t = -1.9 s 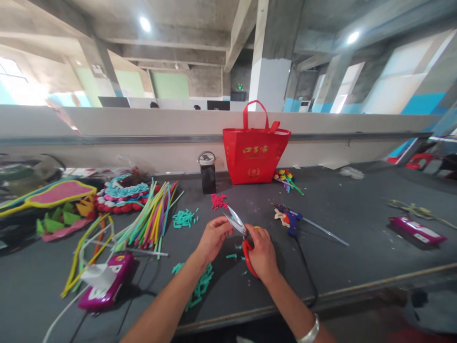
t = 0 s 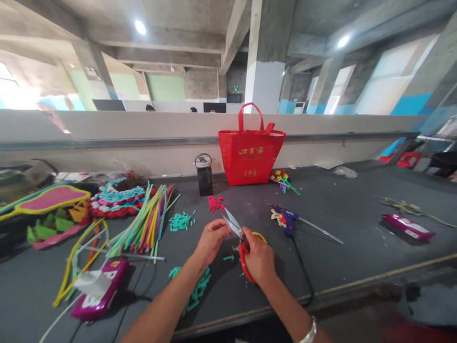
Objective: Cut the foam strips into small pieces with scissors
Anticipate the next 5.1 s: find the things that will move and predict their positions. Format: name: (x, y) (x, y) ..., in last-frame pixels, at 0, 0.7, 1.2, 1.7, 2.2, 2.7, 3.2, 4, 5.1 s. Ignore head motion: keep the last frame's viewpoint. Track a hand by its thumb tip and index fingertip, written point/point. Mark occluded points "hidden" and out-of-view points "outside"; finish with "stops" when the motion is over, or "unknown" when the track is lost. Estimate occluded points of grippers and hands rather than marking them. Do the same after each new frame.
scissors with red and yellow handles: (242, 237) (243, 238) (243, 238) (248, 233) (255, 234) (262, 231) (257, 232) (243, 236) (242, 236)
small teal strip piece: (231, 225) (231, 225) (231, 225) (234, 226) (239, 232) (245, 235) (242, 236) (229, 223) (228, 222)
left hand: (233, 228)/(231, 228) (234, 229)/(231, 228) (234, 230)/(233, 228) (235, 229)/(234, 229) (239, 237)/(239, 240) (237, 239)/(237, 241) (242, 241)/(243, 239) (231, 228)/(229, 227) (230, 229)/(229, 227)
right hand: (246, 244)/(241, 231) (249, 246)/(242, 236) (248, 246)/(243, 238) (249, 241)/(247, 229) (245, 234)/(247, 221) (250, 231)/(253, 221) (248, 232)/(250, 220) (247, 243)/(242, 226) (245, 243)/(241, 229)

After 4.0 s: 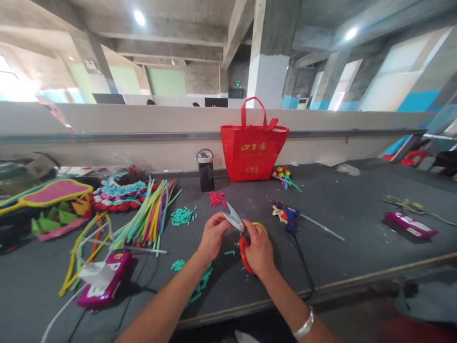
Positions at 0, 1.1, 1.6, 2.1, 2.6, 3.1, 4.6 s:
scissors with red and yellow handles: (244, 232) (243, 231) (244, 231) (252, 228) (259, 228) (257, 229) (261, 227)
small teal strip piece: (231, 218) (230, 217) (231, 218) (235, 220) (242, 229) stops
left hand: (232, 223)/(230, 222) (231, 224)/(230, 222) (232, 224)/(230, 222) (236, 226)/(235, 224) (240, 234)/(241, 233) (244, 235)/(244, 234) (244, 231)/(243, 233)
right hand: (248, 238)/(244, 221) (246, 238)/(242, 224) (247, 238)/(243, 223) (248, 230)/(251, 217) (252, 228)/(254, 216) (249, 231)/(251, 218) (252, 228)/(255, 217)

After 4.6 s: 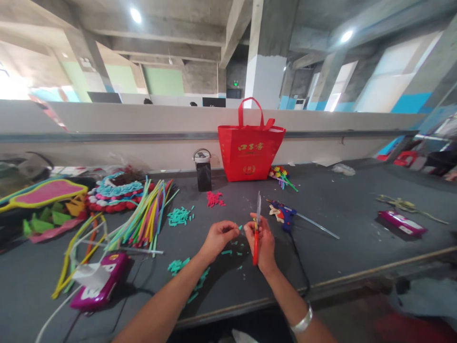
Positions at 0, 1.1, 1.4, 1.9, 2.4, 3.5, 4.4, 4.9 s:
scissors with red and yellow handles: (257, 227) (241, 231) stops
small teal strip piece: (241, 228) (229, 219) (230, 218) (230, 219) (229, 219) (231, 222) (231, 219) (228, 219)
left hand: (240, 231)/(239, 232) (232, 223)/(231, 222) (232, 222)/(231, 224) (232, 223)/(231, 223) (231, 222)/(230, 226) (234, 225)/(235, 224) (233, 224)/(234, 225) (231, 223)/(231, 223)
right hand: (249, 228)/(252, 217) (245, 238)/(240, 223) (245, 238)/(240, 223) (245, 238)/(240, 223) (244, 238)/(240, 224) stops

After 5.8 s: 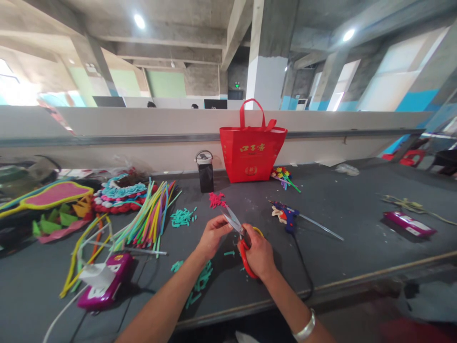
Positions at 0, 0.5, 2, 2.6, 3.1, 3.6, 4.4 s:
scissors with red and yellow handles: (243, 232) (242, 232) (255, 229) (264, 226) (260, 229) (253, 227) (251, 231)
small teal strip piece: (231, 220) (231, 221) (239, 223) (247, 231) (210, 215) hidden hidden
left hand: (234, 226)/(235, 225) (235, 226)/(236, 225) (239, 228)/(238, 228) (240, 232)/(241, 232) (206, 219)/(207, 221) (184, 215)/(187, 213) (235, 236)/(236, 237)
right hand: (244, 241)/(240, 229) (244, 242)/(241, 231) (247, 229)/(252, 219) (252, 226)/(258, 219) (251, 227)/(254, 221) (248, 229)/(251, 220) (246, 230)/(247, 218)

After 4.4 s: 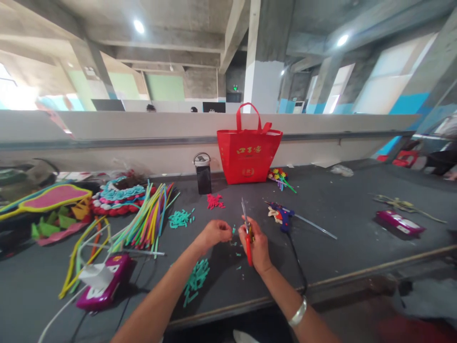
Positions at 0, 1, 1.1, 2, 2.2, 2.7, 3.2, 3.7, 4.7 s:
scissors with red and yellow handles: (248, 231) (247, 232) (248, 231) (246, 229) (247, 229) (253, 229) (268, 226) (270, 222) (277, 226)
small teal strip piece: (233, 230) (237, 232) (238, 231) (235, 226) (229, 221) (221, 211) (247, 220) (232, 220) (243, 213)
left hand: (232, 236)/(232, 237) (238, 237)/(236, 235) (238, 237)/(237, 236) (233, 230)/(235, 231) (228, 225)/(228, 226) (224, 215)/(222, 217) (249, 224)/(246, 225) (235, 223)/(233, 224) (245, 216)/(241, 217)
right hand: (242, 230)/(244, 218) (242, 231)/(243, 220) (243, 231)/(243, 220) (242, 231)/(244, 219) (243, 231)/(245, 220) (248, 231)/(248, 219) (258, 225)/(259, 219) (261, 221)/(260, 217) (272, 220)/(267, 226)

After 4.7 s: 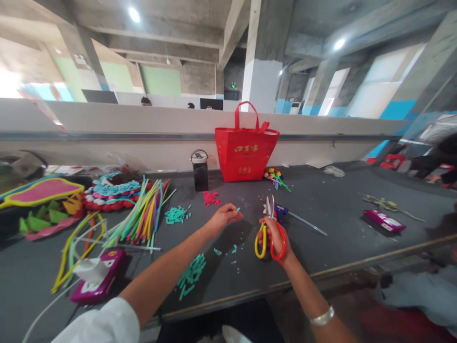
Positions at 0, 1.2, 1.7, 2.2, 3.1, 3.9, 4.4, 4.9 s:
scissors with red and yellow handles: (271, 223) (278, 232) (257, 218) (238, 226) (239, 227) (243, 213) (249, 214) (247, 217)
small teal strip piece: (239, 210) (214, 219) (226, 203) (227, 210) (228, 213) (230, 215) (235, 223) (232, 217)
left hand: (240, 213)/(237, 214) (216, 223)/(214, 224) (228, 208)/(228, 209) (228, 214)/(227, 215) (229, 216)/(227, 216) (231, 217)/(229, 219) (233, 220)/(234, 223) (231, 224)/(230, 224)
right hand: (267, 217)/(262, 222) (271, 230)/(267, 227) (249, 219)/(251, 207) (240, 231)/(236, 216) (241, 230)/(237, 218) (233, 216)/(238, 206) (239, 218)/(242, 208) (238, 219)/(240, 209)

